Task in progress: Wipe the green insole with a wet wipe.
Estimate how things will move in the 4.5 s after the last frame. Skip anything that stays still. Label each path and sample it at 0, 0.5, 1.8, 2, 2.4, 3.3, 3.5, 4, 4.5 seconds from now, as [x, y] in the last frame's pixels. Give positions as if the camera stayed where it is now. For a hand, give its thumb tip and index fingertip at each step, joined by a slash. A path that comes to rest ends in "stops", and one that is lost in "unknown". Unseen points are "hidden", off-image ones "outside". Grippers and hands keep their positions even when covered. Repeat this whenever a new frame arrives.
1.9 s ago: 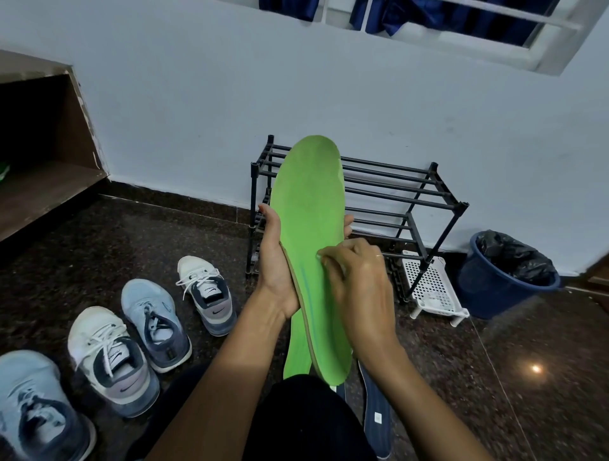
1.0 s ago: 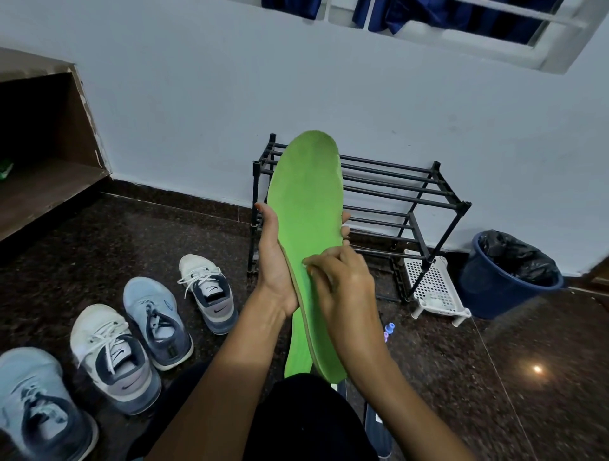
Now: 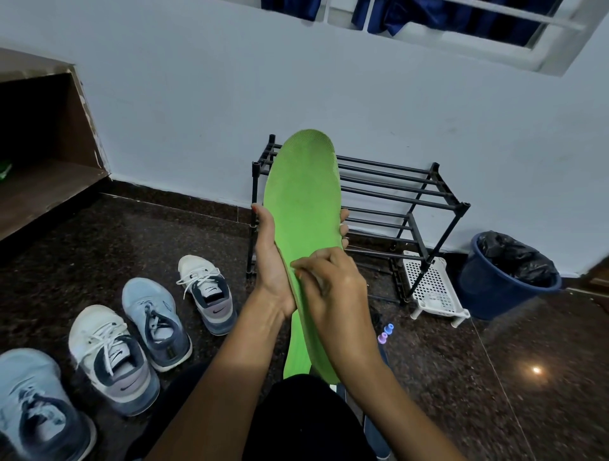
white wet wipe: hidden [318, 271] hidden hidden hidden hidden [321, 284] [316, 292] [316, 293]
right hand: [302, 270]/[292, 262] [303, 264]/[294, 255] [309, 266]/[301, 255] [304, 276]/[293, 265] [298, 272]/[287, 261] [320, 255]/[313, 246] [301, 275]/[293, 266] [299, 282]/[289, 274] [303, 282]/[294, 273]

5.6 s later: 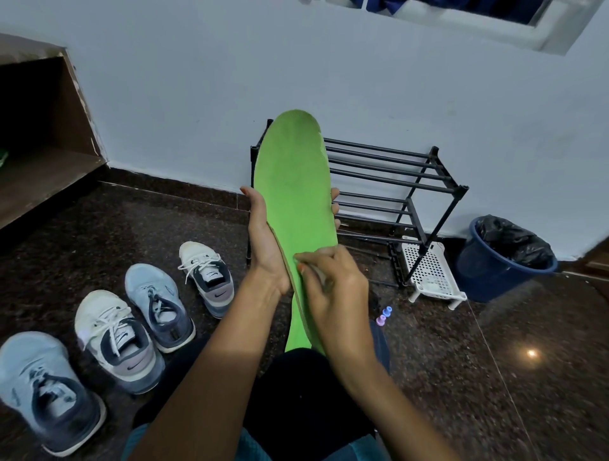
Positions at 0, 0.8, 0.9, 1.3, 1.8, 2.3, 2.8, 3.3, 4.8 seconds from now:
green insole: [301, 221] [300, 220] [299, 220] [302, 221] [301, 222] [297, 224] [316, 220] [304, 203] [299, 201]
white wet wipe: [319, 273] [333, 257] [328, 259] [325, 263] [326, 268] [318, 282] [346, 249] [317, 267] [327, 254]
left hand: [252, 183]/[335, 190] [250, 183]/[334, 187] [248, 182]/[333, 187] [252, 182]/[335, 188] [252, 183]/[337, 191] [248, 183]/[332, 190] [334, 192]/[356, 204] [268, 181]/[342, 194] [260, 186]/[336, 195]
right hand: [303, 260]/[296, 251] [322, 249]/[314, 242] [318, 252]/[311, 243] [313, 255]/[303, 247] [311, 258]/[304, 250] [299, 271]/[289, 263] [332, 239]/[327, 226] [296, 258]/[288, 250] [316, 244]/[311, 233]

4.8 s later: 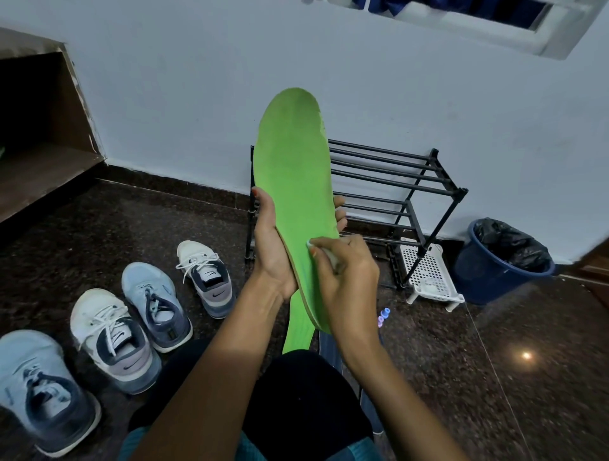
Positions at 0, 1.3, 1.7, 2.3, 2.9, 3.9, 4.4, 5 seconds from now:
white wet wipe: [328, 256] [322, 263] [335, 238] [323, 249] [317, 270] [329, 260] [334, 254] [337, 250]
right hand: [316, 245]/[312, 234] [304, 250]/[299, 240] [321, 227]/[318, 216] [309, 239]/[304, 230] [302, 260]/[296, 248] [316, 252]/[312, 240] [326, 245]/[323, 236] [327, 239]/[323, 231]

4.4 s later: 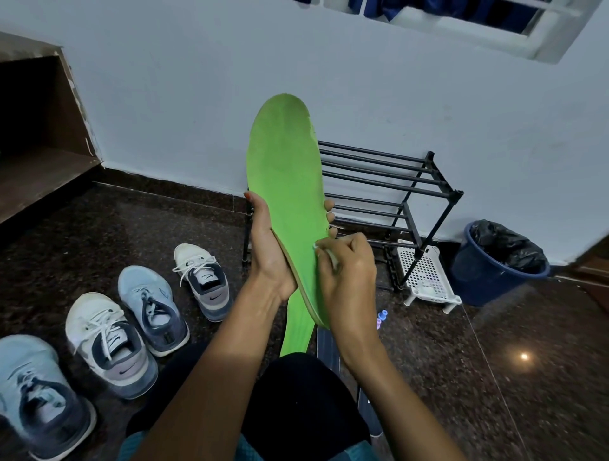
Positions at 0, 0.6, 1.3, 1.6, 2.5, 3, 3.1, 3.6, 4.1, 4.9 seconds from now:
white wet wipe: [330, 257] [333, 252] [324, 260] [331, 261] [319, 276] [323, 272] [315, 281] [314, 276] [318, 264] [314, 281]
right hand: [322, 248]/[319, 239] [322, 242]/[319, 234] [311, 251]/[307, 240] [318, 250]/[314, 240] [306, 265]/[301, 256] [311, 263]/[306, 255] [301, 271]/[293, 262] [298, 267]/[291, 257] [304, 257]/[299, 247] [298, 273]/[290, 262]

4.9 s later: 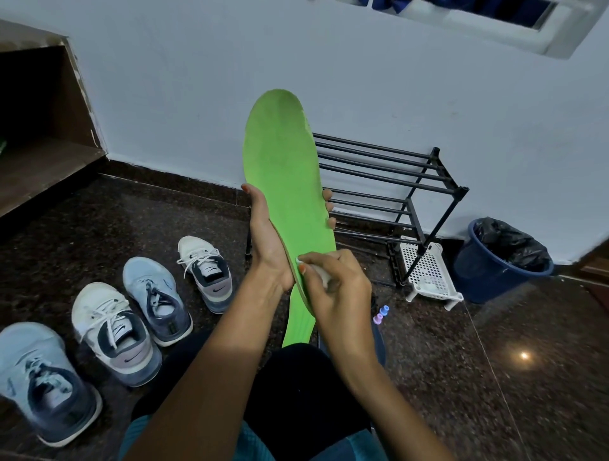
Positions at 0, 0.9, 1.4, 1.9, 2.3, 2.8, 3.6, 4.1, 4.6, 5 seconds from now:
green insole: [293, 200] [300, 198] [294, 199] [292, 199] [298, 202] [310, 198] [302, 184] stops
white wet wipe: [319, 273] [342, 254] [323, 278] [319, 280] [336, 257] [337, 244] [324, 264] [335, 254] [338, 249] [328, 261]
left hand: [252, 178]/[329, 186] [259, 180]/[337, 191] [253, 177]/[331, 185] [250, 178]/[327, 184] [258, 179]/[334, 189] [326, 196]/[357, 214] [273, 182]/[347, 197] [273, 183]/[349, 202] [272, 184]/[340, 196] [271, 182]/[344, 198]
right hand: [303, 264]/[296, 254] [329, 242]/[326, 233] [305, 268]/[299, 259] [299, 271]/[293, 262] [320, 246]/[316, 240] [325, 236]/[322, 225] [308, 257]/[301, 247] [322, 245]/[317, 235] [328, 240]/[323, 230] [313, 251]/[308, 241]

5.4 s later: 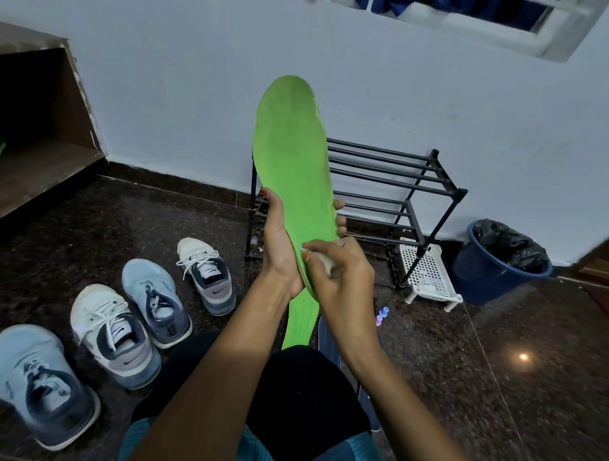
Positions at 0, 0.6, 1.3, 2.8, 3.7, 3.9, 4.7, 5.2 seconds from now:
white wet wipe: [324, 260] [323, 264] [324, 271] [332, 264] [328, 271] [342, 256] [324, 271] [338, 263]
right hand: [309, 251]/[302, 241] [305, 255]/[297, 245] [306, 259]/[300, 252] [316, 256]/[310, 248] [312, 263]/[304, 256] [330, 248]/[324, 239] [307, 262]/[301, 254] [326, 255]/[321, 247]

